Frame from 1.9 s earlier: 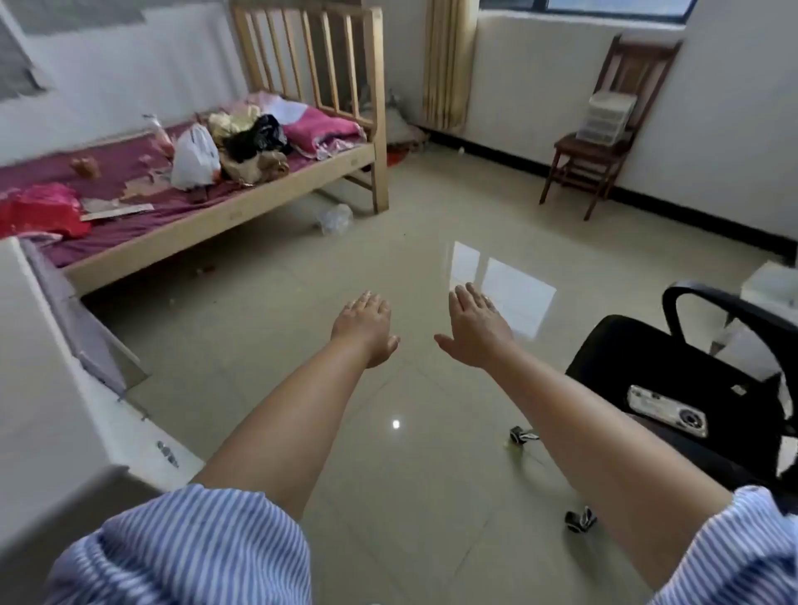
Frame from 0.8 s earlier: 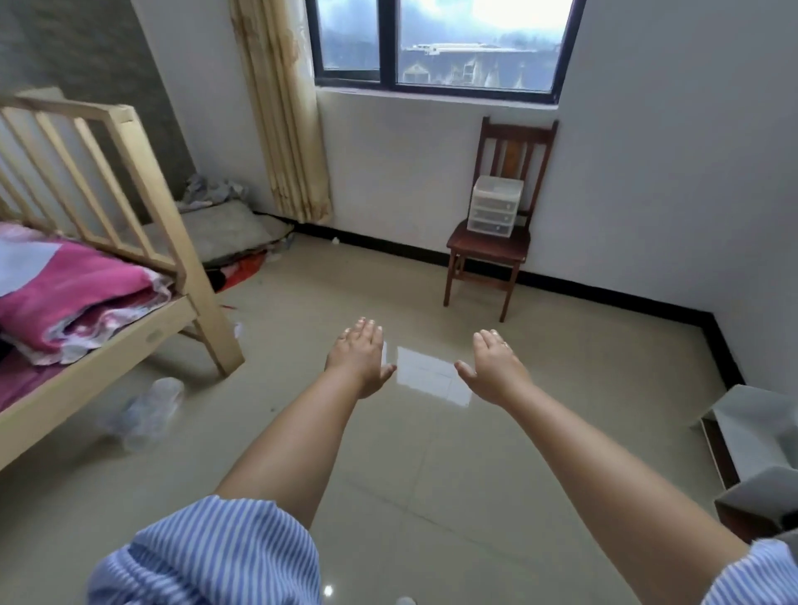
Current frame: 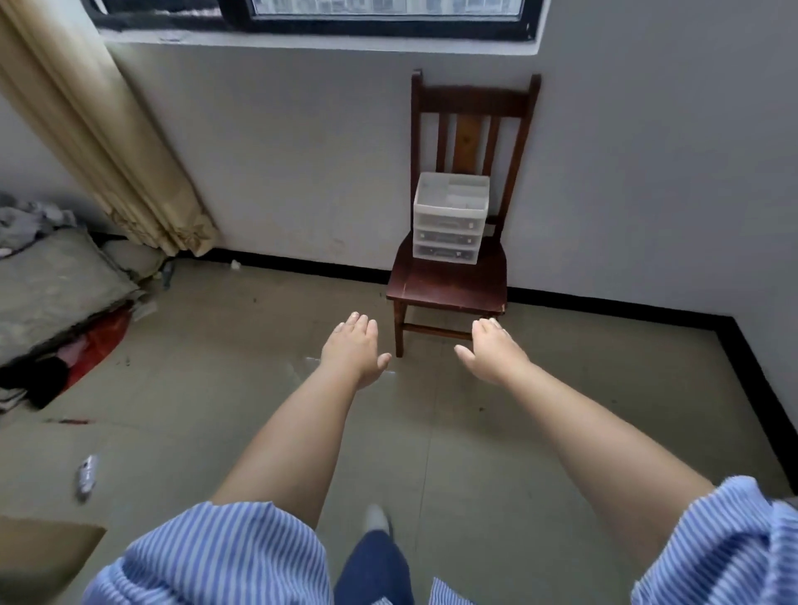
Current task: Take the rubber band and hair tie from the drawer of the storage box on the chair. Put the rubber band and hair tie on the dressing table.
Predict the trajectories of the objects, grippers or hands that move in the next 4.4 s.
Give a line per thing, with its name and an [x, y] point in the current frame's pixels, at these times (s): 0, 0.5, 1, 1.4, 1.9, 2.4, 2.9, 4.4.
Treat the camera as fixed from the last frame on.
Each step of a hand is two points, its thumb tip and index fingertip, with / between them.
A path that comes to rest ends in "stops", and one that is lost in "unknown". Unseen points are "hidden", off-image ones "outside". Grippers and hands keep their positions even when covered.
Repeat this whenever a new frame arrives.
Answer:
yellow rubber band: hidden hidden hidden hidden [463, 241] [462, 239] [446, 241] [540, 331]
grey scrunchie hair tie: hidden hidden hidden hidden [430, 222] [430, 239] [429, 250] [557, 314]
left hand: [387, 348]/[369, 313] [404, 238]/[399, 225] [426, 217]/[423, 204] [412, 232]/[416, 221] [414, 223]/[425, 207] [425, 252]/[433, 245] [423, 256]/[425, 259] [563, 317]/[563, 328]
right hand: [458, 346]/[478, 336] [440, 244]/[454, 246] [450, 237]/[457, 246] [440, 243]/[445, 233] [439, 264]/[438, 256] [457, 255]/[463, 254] [450, 260]/[451, 258] [562, 369]/[565, 376]

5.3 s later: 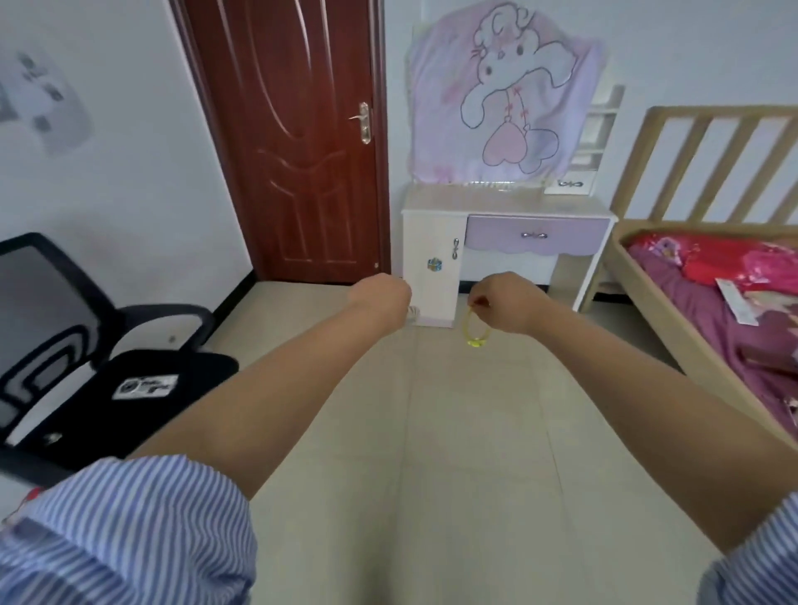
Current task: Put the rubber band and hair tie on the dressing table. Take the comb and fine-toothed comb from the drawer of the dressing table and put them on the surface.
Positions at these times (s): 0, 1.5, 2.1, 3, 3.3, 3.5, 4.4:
yellow rubber band: [475, 328] [446, 161] [432, 186] stops
grey scrunchie hair tie: [411, 313] [425, 164] [421, 188] stops
left hand: [403, 303]/[395, 305] [425, 161]/[420, 165] [421, 199]/[422, 197] [503, 211]/[500, 207] [513, 215]/[506, 209] [512, 214]/[505, 208] [507, 239]/[509, 235]
right hand: [482, 300]/[473, 306] [449, 154]/[446, 158] [433, 193]/[433, 197] [519, 216]/[527, 216] [532, 236]/[536, 230] [527, 251]/[530, 245] [538, 260]/[538, 254]

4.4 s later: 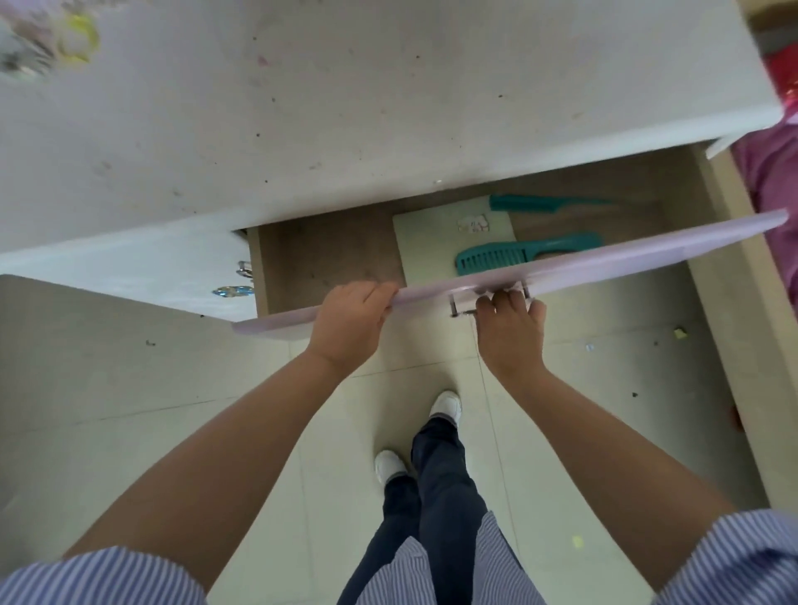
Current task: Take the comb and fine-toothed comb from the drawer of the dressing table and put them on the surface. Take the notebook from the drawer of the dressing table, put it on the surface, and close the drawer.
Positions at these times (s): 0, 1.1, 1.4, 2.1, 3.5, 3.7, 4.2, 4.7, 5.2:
wooden drawer with lilac front: [493, 256] [492, 293] stops
teal wide-toothed comb: [524, 252] [530, 260] [489, 207] [188, 136] [205, 76] stops
teal fine-toothed tail comb: [549, 202] [551, 240] [507, 219] [248, 69] [298, 53] stops
light green notebook: [451, 237] [451, 237] [451, 237] [451, 237] [451, 237] [460, 249] [467, 256] [418, 106] [427, 114]
left hand: [379, 318]/[385, 306] [483, 277]/[477, 271] [431, 233]/[442, 213] [151, 40]/[143, 53] [404, 252]/[392, 256] [441, 268]/[395, 265] [411, 297]/[397, 292] [358, 149]/[329, 142] [403, 144]/[363, 123]
right hand: [490, 352]/[489, 334] [558, 239]/[546, 237] [521, 233]/[521, 241] [267, 82]/[279, 79] [467, 203]/[472, 218] [504, 265]/[507, 251] [496, 250]/[492, 248] [466, 89]/[469, 66] [457, 136]/[465, 101]

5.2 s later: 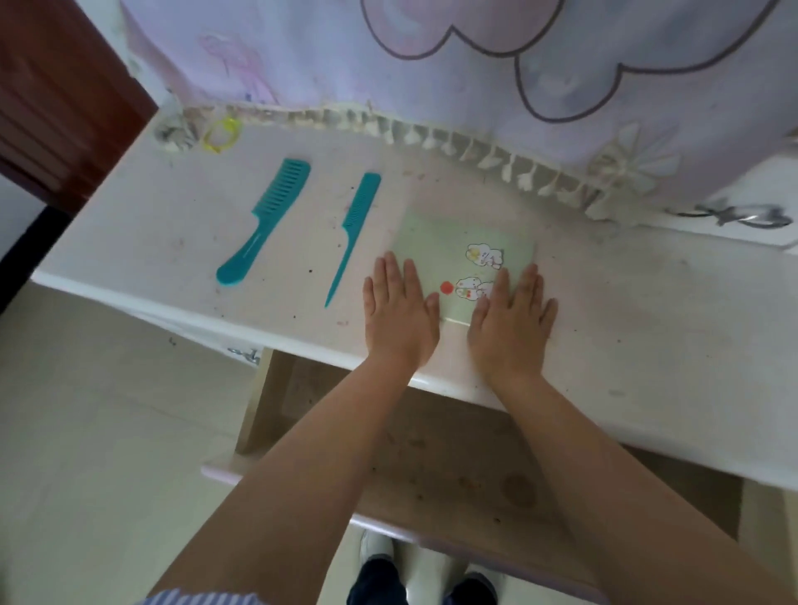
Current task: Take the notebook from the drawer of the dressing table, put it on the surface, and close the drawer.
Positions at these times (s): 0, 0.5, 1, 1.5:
wooden drawer with lilac front: [480, 474] [479, 433] [478, 430] [481, 377]
light green notebook: [464, 267] [449, 225] stops
left hand: [428, 290]/[399, 254] [432, 495]/[454, 394] [444, 472]/[435, 399] [441, 375]/[418, 319]
right hand: [485, 299]/[507, 266] [500, 535]/[497, 423] [501, 511]/[512, 408] [520, 417]/[548, 340]

